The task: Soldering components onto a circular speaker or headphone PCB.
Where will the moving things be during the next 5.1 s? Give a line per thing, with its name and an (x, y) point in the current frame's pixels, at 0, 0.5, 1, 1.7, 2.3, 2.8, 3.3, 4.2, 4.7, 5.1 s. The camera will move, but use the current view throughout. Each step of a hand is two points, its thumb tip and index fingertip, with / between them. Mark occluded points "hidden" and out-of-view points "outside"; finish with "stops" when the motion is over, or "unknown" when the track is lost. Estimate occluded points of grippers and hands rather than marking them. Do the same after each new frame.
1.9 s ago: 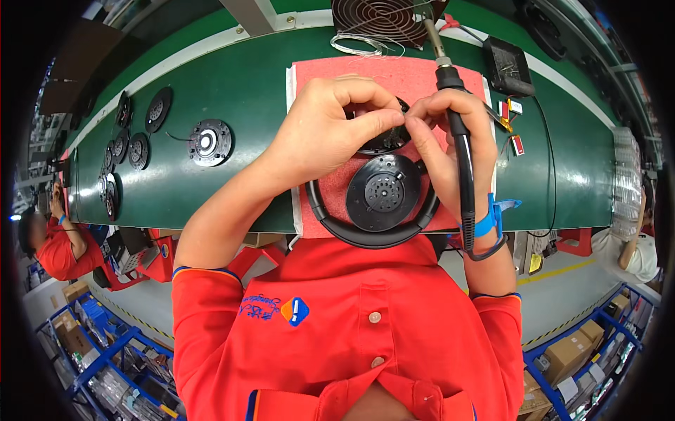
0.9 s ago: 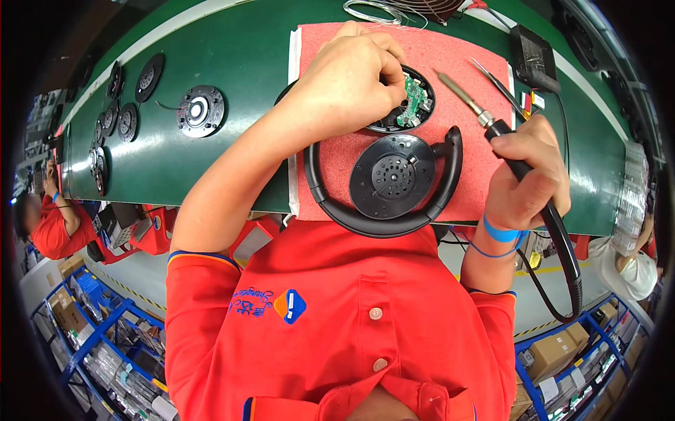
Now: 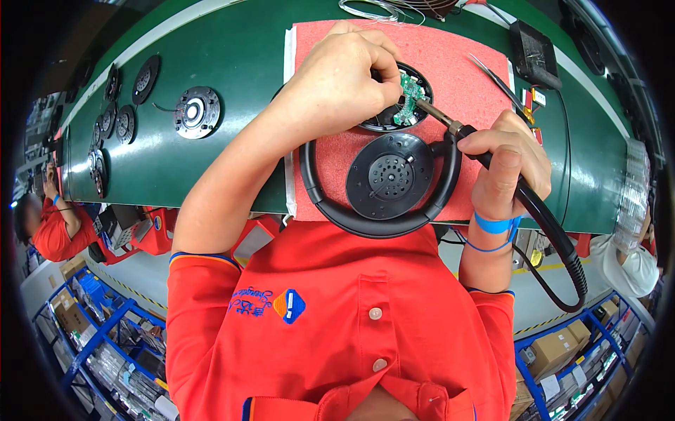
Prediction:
black-handled soldering iron: (484, 153) (497, 97) (454, 51) (533, 139) (484, 155) (477, 150) (476, 151) (477, 153) (477, 154) (483, 155)
left hand: (389, 88)/(384, 83) (396, 68)/(393, 65) (389, 59)/(390, 59) (394, 87)/(391, 83) (389, 88)/(385, 82) stops
right hand: (506, 149)/(471, 143) (480, 104)/(468, 84) (406, 69)/(418, 35) (553, 182)/(524, 119) (505, 151)/(472, 145) (490, 136)/(465, 137) (492, 136)/(464, 140) (483, 133)/(467, 144) (481, 135)/(466, 145) (492, 140)/(472, 148)

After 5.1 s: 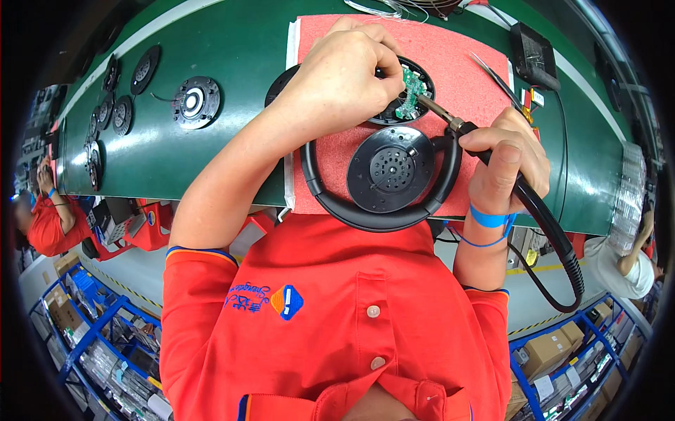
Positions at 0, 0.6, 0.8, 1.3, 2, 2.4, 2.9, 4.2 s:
left hand: (391, 82)/(387, 77) (390, 83)/(388, 78) (390, 81)/(391, 76) (407, 82)/(405, 75) (393, 81)/(389, 78) (393, 78)/(389, 72) (403, 84)/(395, 82) (407, 84)/(394, 86)
right hand: (494, 134)/(474, 142) (503, 136)/(476, 139) (499, 133)/(476, 140) (483, 127)/(469, 138) (488, 131)/(471, 142) (499, 137)/(467, 140) (482, 128)/(467, 143) (495, 134)/(465, 139)

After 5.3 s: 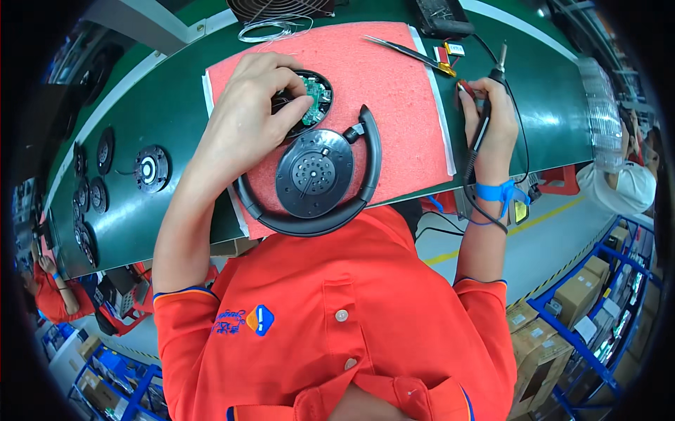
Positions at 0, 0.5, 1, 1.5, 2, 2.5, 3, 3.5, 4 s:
black-handled soldering iron: (489, 97) (398, 82) (381, 68) (414, 139) (393, 131) (379, 129) (366, 132) (372, 133) (379, 128)
black headphones with open earcup: (307, 162) (324, 151) (334, 153) (344, 156) stops
small battery with red tape: (465, 91) (351, 93) (268, 104) hidden hidden hidden hidden hidden hidden
left hand: (300, 100)/(291, 94) (334, 108)/(344, 79) (299, 101)/(299, 96) (291, 106)/(289, 100) (289, 112)/(287, 109) (287, 108)/(285, 104) (288, 106)/(286, 102) (287, 106)/(288, 102) (292, 110)/(292, 104)
right hand: (470, 93)/(481, 85) (355, 111)/(377, 88) (348, 89)/(354, 74) (455, 182)/(398, 112) (448, 149)/(388, 128) (395, 131)/(375, 127) (358, 127)/(359, 129) (370, 124)/(365, 130) (385, 115)/(370, 125)

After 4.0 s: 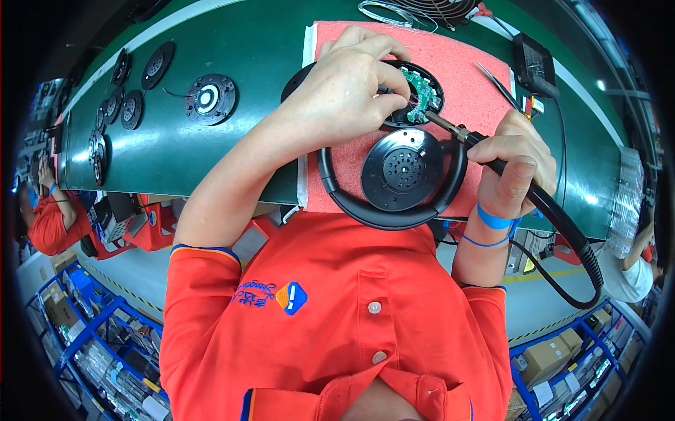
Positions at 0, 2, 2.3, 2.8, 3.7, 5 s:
black-handled soldering iron: (495, 159) (479, 212) (590, 236) (579, 65) (539, 133) (539, 139)
black headphones with open earcup: (394, 157) (413, 142) (573, 112) (589, 63) stops
black headphones with open earcup: hidden outside outside outside (371, 104) (379, 113)
left hand: (392, 99)/(393, 94) (300, 30)/(302, 25) outside outside (293, 166)/(312, 153) (343, 109)/(349, 101)
right hand: (515, 155)/(478, 150) (440, 222)/(465, 226) (574, 186)/(591, 196) (561, 59)/(570, 53) (527, 137)/(531, 128) (525, 138)/(535, 138)

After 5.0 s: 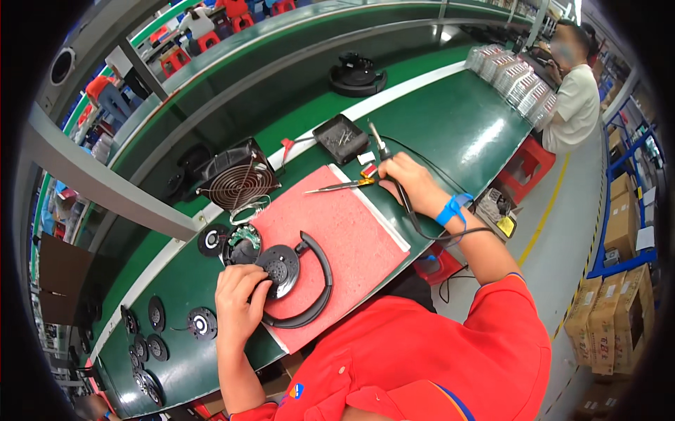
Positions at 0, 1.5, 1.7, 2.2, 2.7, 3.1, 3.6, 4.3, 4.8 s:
black-handled soldering iron: (391, 171) (296, 215) (293, 213) (296, 213) (290, 198) (287, 230) stops
black headphones with open earcup: (280, 274) (286, 270) (286, 270) (286, 270) (292, 261) stops
small battery with red tape: (369, 171) (282, 270) (278, 274) (258, 268) (242, 246) (245, 247) (246, 246) (247, 245) hidden
left hand: (265, 285)/(263, 279) (273, 251)/(276, 245) (271, 252)/(275, 249) (250, 244)/(253, 247) (248, 240)/(247, 240) stops
right hand: (386, 182)/(386, 176) (282, 243)/(281, 229) (284, 246)/(280, 230) (288, 236)/(281, 227) (285, 223)/(276, 206) (276, 225)/(279, 226) stops

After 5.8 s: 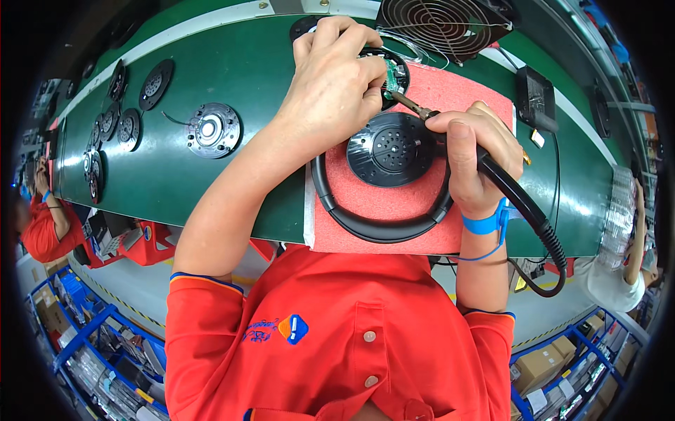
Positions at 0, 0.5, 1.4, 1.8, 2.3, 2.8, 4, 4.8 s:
black-handled soldering iron: (459, 138) (490, 154) (624, 233) (592, 87) (561, 163) (552, 163) (565, 181) (514, 155)
black headphones with open earcup: (384, 147) (414, 155) (657, 226) (589, 71) (597, 93) stops
black headphones with open earcup: hidden hidden outside outside outside outside (395, 191) (396, 196)
small silver battery: (537, 138) (537, 138) (537, 138) (537, 138) (537, 138) hidden (547, 161) (468, 147)
left hand: (369, 85)/(370, 82) (357, 88)/(359, 84) (336, 48)/(338, 52) (365, 88)/(364, 86) (386, 87)/(383, 85) (182, 14)/(172, 3) (334, 227)/(339, 208) (340, 40)/(340, 25)
right hand: (453, 118)/(440, 124) (451, 171)/(457, 138) (594, 225)/(615, 230) (579, 86)/(591, 81) (553, 153)/(556, 137) (537, 156)/(545, 148) (544, 165)/(554, 168) (474, 155)/(492, 152)

